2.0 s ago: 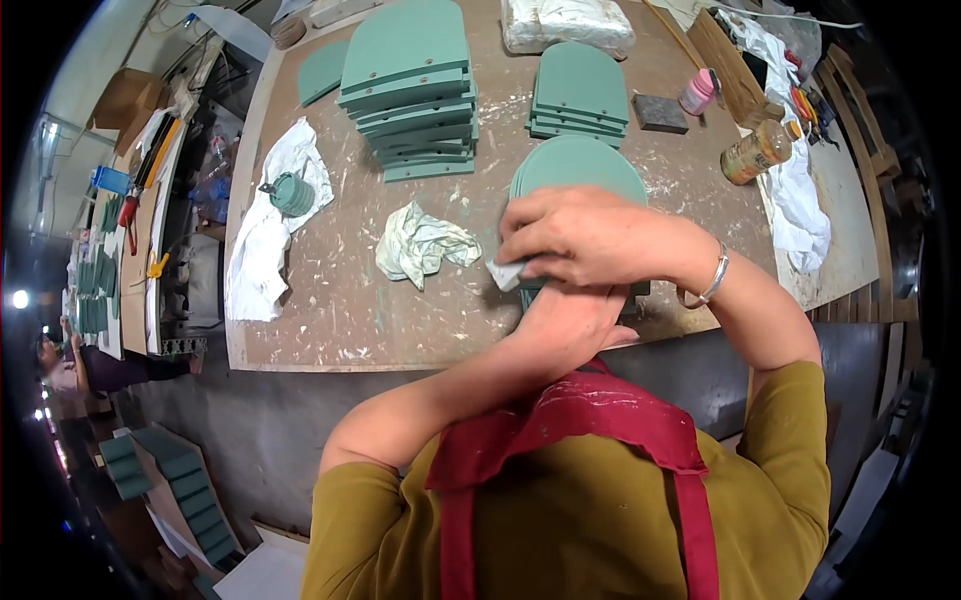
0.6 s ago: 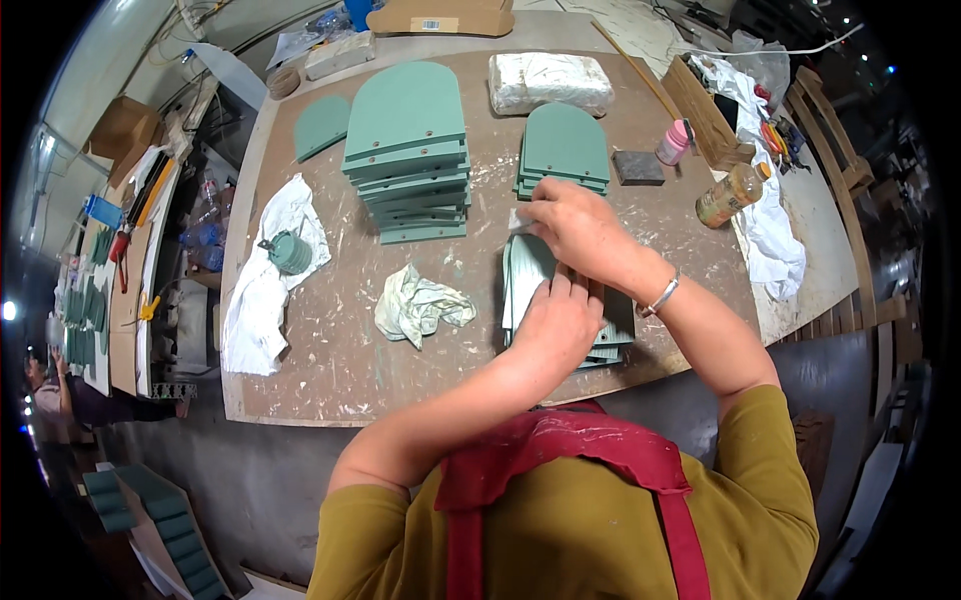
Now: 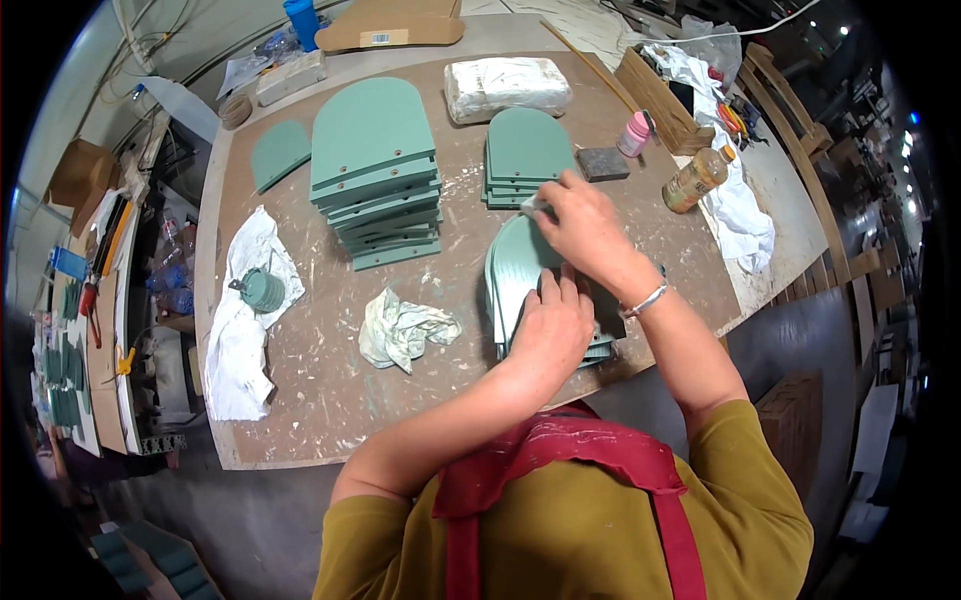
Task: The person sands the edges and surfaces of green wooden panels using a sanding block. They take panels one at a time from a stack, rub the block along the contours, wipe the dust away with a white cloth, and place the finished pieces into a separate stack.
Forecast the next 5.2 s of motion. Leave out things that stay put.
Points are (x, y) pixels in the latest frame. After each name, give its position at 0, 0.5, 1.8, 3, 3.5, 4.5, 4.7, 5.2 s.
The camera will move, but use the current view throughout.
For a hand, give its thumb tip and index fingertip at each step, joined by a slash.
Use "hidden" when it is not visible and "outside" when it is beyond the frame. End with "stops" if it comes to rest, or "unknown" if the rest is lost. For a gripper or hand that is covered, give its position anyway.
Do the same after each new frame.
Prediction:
small green sanding block: (538, 207) (570, 245) (568, 244) (556, 306) (541, 312) (499, 329) stops
crumpled white wiping cloth: (404, 328) (423, 326) (526, 370) (517, 288) (510, 203) (618, 220) (612, 220) (634, 317)
left hand: (579, 328)/(568, 292) (416, 329)/(412, 307) (535, 384)/(570, 366) (502, 289)/(506, 272) (499, 217)/(486, 206) (600, 222)/(601, 214) (591, 217)/(578, 212) (622, 315)/(610, 298)
right hand: (540, 215)/(549, 206) (593, 248)/(573, 235) (588, 243)/(570, 234) (580, 307)/(567, 277) (553, 317)/(548, 285) (509, 336)/(504, 308) (502, 343)/(498, 314) (496, 345)/(496, 321)

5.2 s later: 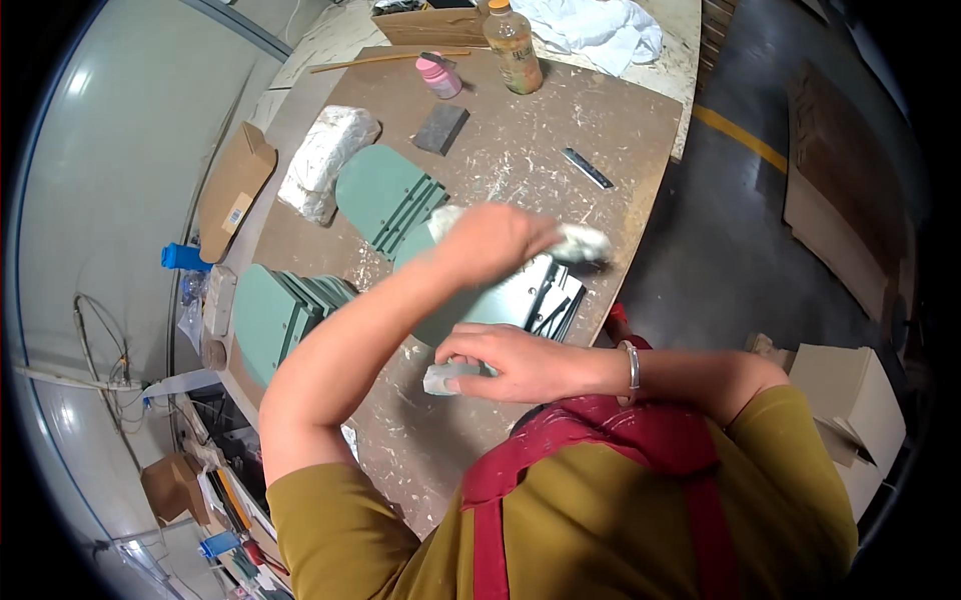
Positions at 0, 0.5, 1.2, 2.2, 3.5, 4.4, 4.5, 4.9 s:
small green sanding block: (446, 378) (452, 352) (386, 265) (391, 264) (396, 266) (522, 134) (523, 122) (545, 165)
crumpled white wiping cloth: (559, 240) (478, 149) (508, 260) (446, 346) (433, 384) (443, 401) stops
green arched wooden panel: (478, 295) (478, 295) (478, 295) (478, 295) (478, 295) (373, 246) (345, 193) (379, 192)
left hand: (554, 244)/(534, 237) (473, 145)/(471, 136) (532, 292)/(534, 250) (505, 365)/(461, 340) (453, 410)/(432, 396) (320, 276)/(327, 277) (300, 232)/(306, 233) (340, 209)/(344, 215)
right hand: (452, 389)/(445, 365) (461, 361)/(437, 331) (376, 255)/(374, 263) (384, 252)/(380, 261) (392, 256)/(381, 255) (538, 114)/(511, 119) (540, 106)/(512, 109) (559, 149)/(535, 155)

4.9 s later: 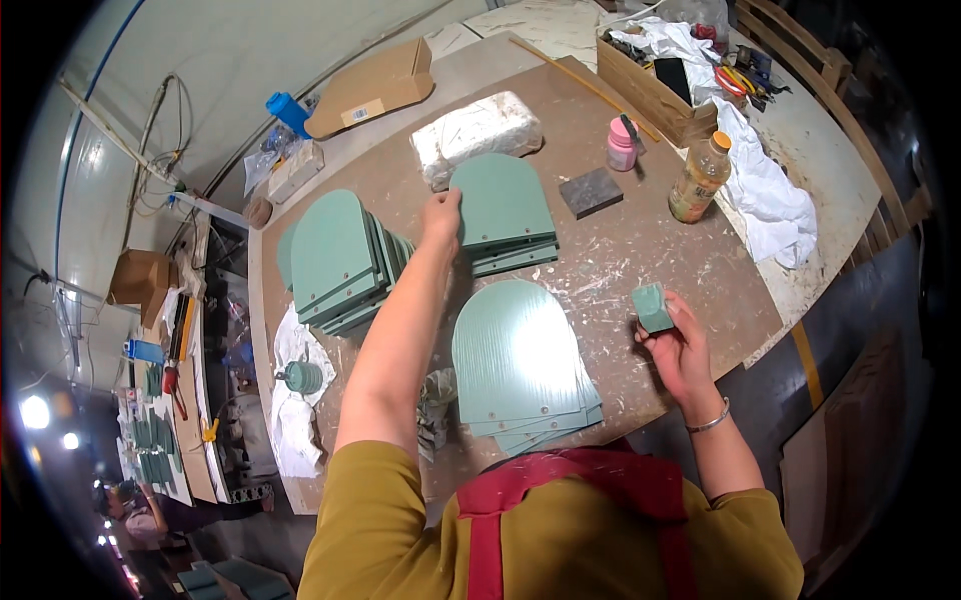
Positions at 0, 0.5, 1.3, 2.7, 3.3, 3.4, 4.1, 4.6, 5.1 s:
small green sanding block: (652, 307) (605, 280) (458, 409) (456, 364) (465, 299) (499, 264) (572, 276) (595, 286) (589, 345)
left hand: (458, 189)/(457, 193) (582, 417)/(570, 360) (592, 398)/(578, 346) (596, 397)/(580, 347) (566, 376)/(547, 336) (571, 373)/(547, 329) (564, 382)/(541, 332) (553, 386)/(536, 334) (546, 388)/(530, 337)
right hand: (673, 306)/(652, 291) (623, 281)/(606, 260) (471, 405)/(458, 401) (474, 353)/(459, 350) (478, 302)/(476, 292) (497, 274)/(497, 263) (565, 279)/(578, 267) (598, 296)/(597, 272) (605, 349)/(586, 322)

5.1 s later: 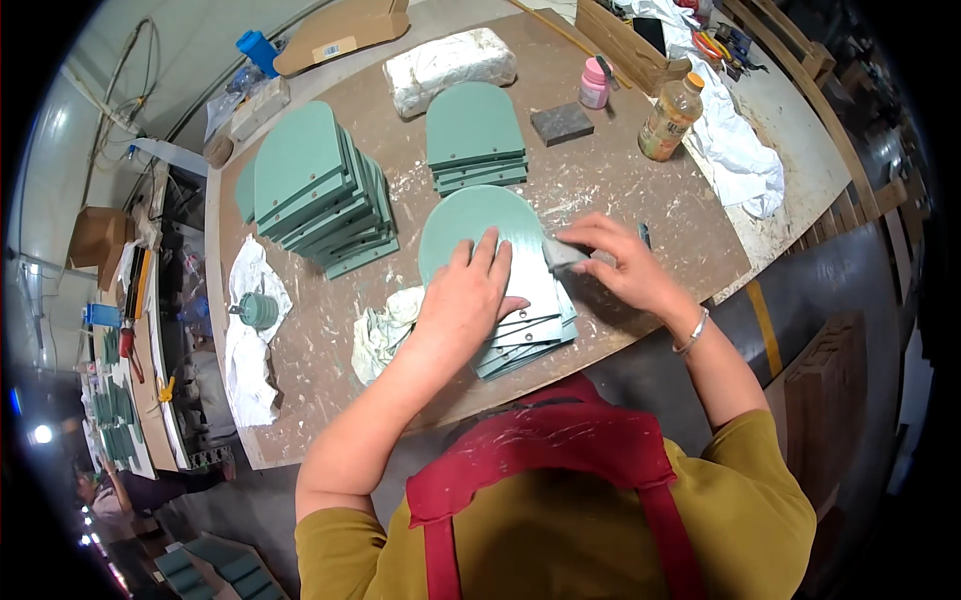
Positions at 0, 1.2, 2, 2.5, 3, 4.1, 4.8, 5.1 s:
small green sanding block: (563, 255) (560, 252) (585, 363) (483, 365) (559, 343) (520, 222) (523, 234) (513, 244)
crumpled white wiping cloth: (381, 331) (381, 331) (381, 331) (381, 331) (381, 331) (392, 297) (488, 289) (418, 268)
left hand: (517, 303)/(501, 247) (512, 296)/(502, 245) (522, 299)/(530, 246) (529, 295)/(534, 241) (528, 297)/(534, 240) (384, 321)/(387, 300) (455, 341)/(463, 309) (422, 298)/(422, 277)
right hand: (580, 261)/(560, 231) (575, 268)/(558, 236) (574, 382)/(593, 349) (487, 383)/(491, 352) (557, 362)/(569, 333) (533, 227)/(525, 208) (535, 238)/(526, 222) (522, 246)/(518, 226)

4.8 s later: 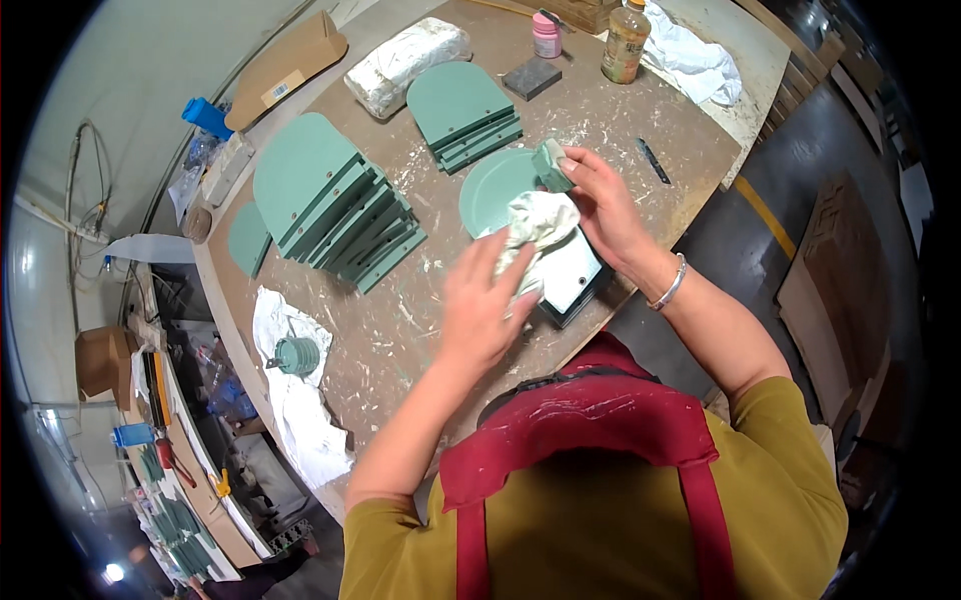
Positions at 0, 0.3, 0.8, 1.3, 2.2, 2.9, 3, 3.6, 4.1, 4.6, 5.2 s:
small green sanding block: (553, 165) (550, 174) (536, 225) (525, 233) (511, 240) (498, 249) (494, 251) (494, 258) (663, 122) (489, 168) (506, 153)
crumpled white wiping cloth: (538, 229) (465, 232) (479, 205) (483, 151) (550, 151) (602, 186) (603, 198) (641, 238) (541, 139) (568, 238) (432, 315)
left hand: (521, 296)/(519, 260) (476, 264)/(469, 242) (487, 229)/(469, 222) (490, 167)/(475, 154) (531, 158)/(526, 142) (588, 175)/(584, 168) (593, 190)/(587, 183) (636, 234)/(629, 219) (516, 142)/(510, 139) (593, 246)/(603, 204) (470, 336)/(426, 316)
right hand: (567, 163)/(550, 156) (561, 170)/(546, 158) (550, 226)/(529, 203) (533, 238)/(518, 214) (515, 257)/(507, 230) (502, 269)/(497, 235) (499, 271)/(494, 239) (494, 276)/(492, 241) (691, 132)/(661, 101) (488, 157)/(469, 159) (512, 140)/(491, 144)

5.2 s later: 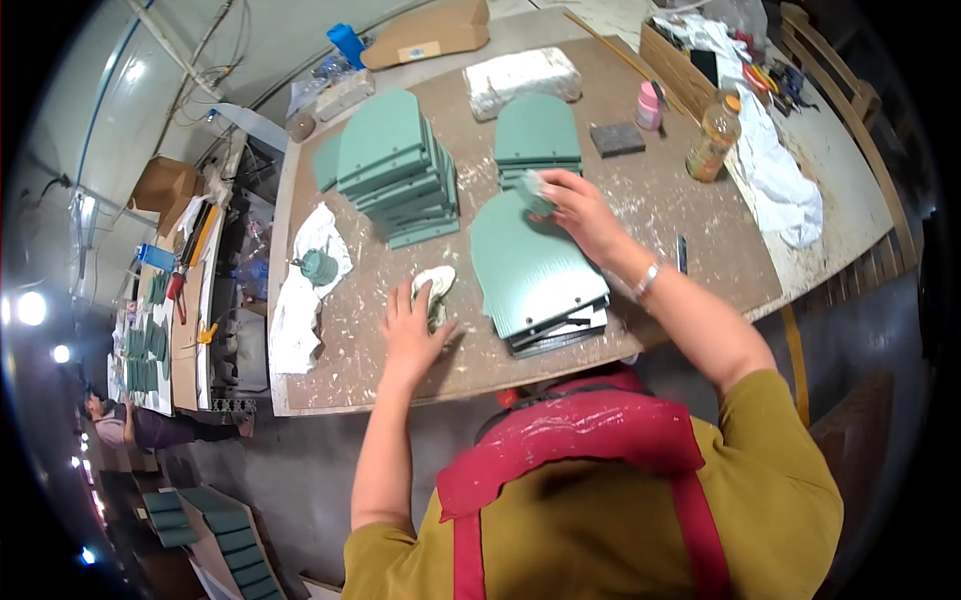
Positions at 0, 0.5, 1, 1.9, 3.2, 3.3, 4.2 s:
small green sanding block: (536, 193) (614, 208) (659, 206) (691, 175) (622, 194) (613, 192) (489, 239)
crumpled white wiping cloth: (431, 292) (419, 315) stops
green arched wooden panel: (535, 262) (533, 258) (507, 156) (554, 145) (542, 255) (539, 255) (529, 253)
left hand: (448, 324)/(425, 290) (490, 323)/(490, 335) (423, 157)/(427, 164) (511, 232)/(513, 232) (549, 342)/(534, 286) (550, 340)/(534, 285) (555, 330)/(547, 295)
right hand: (544, 185)/(529, 181) (633, 204)/(612, 194) (678, 202)/(660, 192) (708, 175)/(692, 165) (639, 189)/(624, 183) (628, 186)/(615, 180) (502, 248)/(491, 229)

